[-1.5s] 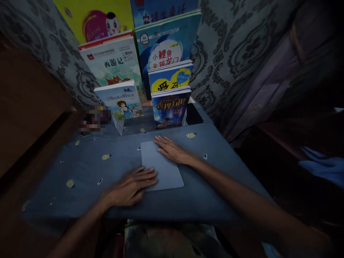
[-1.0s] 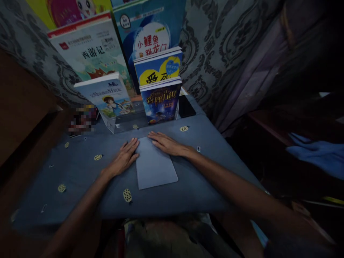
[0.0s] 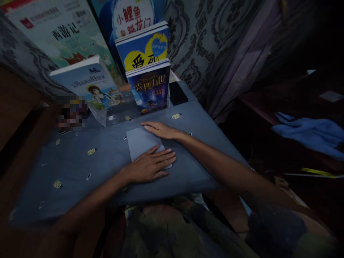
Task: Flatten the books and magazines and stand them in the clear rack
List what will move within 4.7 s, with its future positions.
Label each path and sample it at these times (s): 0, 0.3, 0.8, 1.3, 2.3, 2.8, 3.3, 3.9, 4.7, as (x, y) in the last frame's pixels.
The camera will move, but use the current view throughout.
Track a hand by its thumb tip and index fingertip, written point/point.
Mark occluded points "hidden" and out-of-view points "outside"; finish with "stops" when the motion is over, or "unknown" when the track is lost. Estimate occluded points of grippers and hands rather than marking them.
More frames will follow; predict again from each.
grey-blue notebook: (147, 147) (147, 147) (149, 152) (150, 151) (152, 172) (141, 155) (138, 129) (144, 138) (145, 140)
left hand: (168, 174)/(178, 158) (163, 167)/(170, 153) (142, 135)/(144, 129) (148, 153)/(149, 140) (143, 217)/(154, 180) (118, 158)/(127, 140) (122, 131)/(116, 119) (129, 137)/(130, 131) (130, 136)/(129, 127)
right hand: (144, 127)/(138, 125) (144, 130)/(138, 126) (143, 129)/(137, 126) (143, 133)/(138, 128) (148, 162)/(142, 147) (157, 134)/(147, 143) (151, 131)/(151, 132) (155, 137)/(153, 131) (135, 130)/(132, 122)

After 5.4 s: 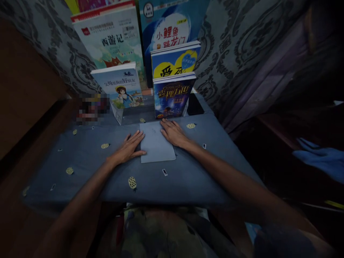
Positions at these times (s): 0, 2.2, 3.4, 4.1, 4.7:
grey-blue notebook: (157, 142) (154, 142) (151, 123) (116, 85) (116, 83)
left hand: (146, 151)/(146, 135) (139, 125)/(141, 124) unknown
right hand: (161, 130)/(159, 122) (163, 143)/(166, 130) (154, 132)/(159, 116) (135, 92)/(137, 66) (132, 90)/(133, 64)

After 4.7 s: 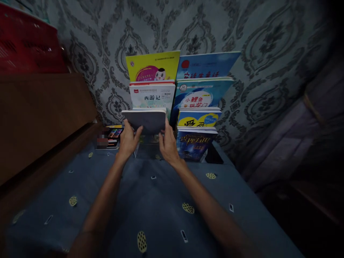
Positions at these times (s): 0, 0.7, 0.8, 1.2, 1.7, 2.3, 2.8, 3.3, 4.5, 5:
grey-blue notebook: (147, 125) (149, 130) (149, 130) (149, 131) (148, 132) (149, 132) (150, 132) stops
left hand: (142, 126)/(132, 120) (138, 129)/(134, 123) (138, 129)/(135, 124) (136, 128)/(136, 127) stops
right hand: (160, 133)/(166, 116) (157, 138)/(163, 127) (156, 138)/(163, 127) (155, 139)/(163, 127) (156, 138)/(162, 126) (157, 137)/(163, 125) (158, 136)/(164, 124) (158, 136)/(164, 124) (160, 134)/(159, 127) (160, 132)/(163, 121)

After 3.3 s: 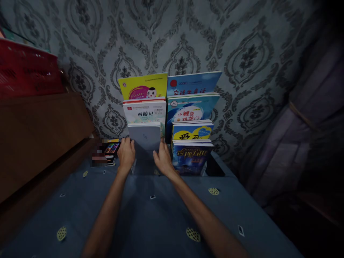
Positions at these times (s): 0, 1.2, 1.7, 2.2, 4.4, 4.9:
black book with colourful pictures: (106, 152) (106, 152) (106, 152) (106, 152) (117, 204) (152, 221)
right hand: (154, 151)/(159, 138) (156, 149)/(155, 141) (155, 147)/(158, 135) (162, 140)/(158, 130) unknown

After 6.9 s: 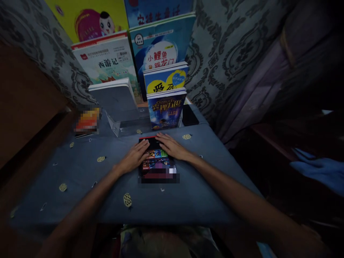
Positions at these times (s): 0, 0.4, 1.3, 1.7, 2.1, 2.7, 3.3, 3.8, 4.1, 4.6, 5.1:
black book with colourful pictures: (157, 159) (157, 158) (157, 156) (158, 156) (158, 155) (157, 154) (156, 152) stops
left hand: (148, 155)/(151, 145) (152, 147)/(156, 140) (171, 186)/(176, 164) (172, 182)/(176, 164) (174, 178)/(176, 163) (174, 177)/(176, 163) (173, 171)/(173, 161) (168, 167)/(171, 160) (150, 148)/(153, 142) stops
right hand: (159, 145)/(153, 138) (165, 137)/(157, 134) (164, 136)/(157, 133) (164, 137)/(157, 133) (164, 138)/(157, 136) (168, 144)/(159, 142) (171, 151)/(162, 148) (170, 153)/(162, 150) (162, 163)/(153, 160) (148, 191)/(137, 176) (166, 186)/(154, 171)

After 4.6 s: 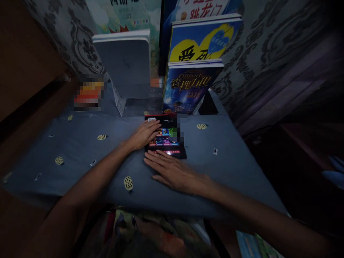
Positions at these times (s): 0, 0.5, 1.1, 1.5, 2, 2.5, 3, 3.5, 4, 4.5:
left hand: (158, 132)/(162, 126) (157, 132)/(161, 126) (171, 147)/(178, 142) (174, 130)/(178, 125) (173, 128)/(179, 123) (171, 127)/(175, 122) (166, 132)/(166, 131) (171, 163)/(171, 149) (170, 161)/(168, 150) (169, 157)/(169, 149)
right hand: (152, 177)/(141, 161) (173, 175)/(162, 158) (178, 171)/(167, 158) (178, 171)/(168, 158) (178, 172)/(168, 158) (179, 167)/(169, 158) (182, 160)/(172, 155) (185, 156)/(174, 148) (184, 156)/(173, 148) (185, 152)/(175, 146)

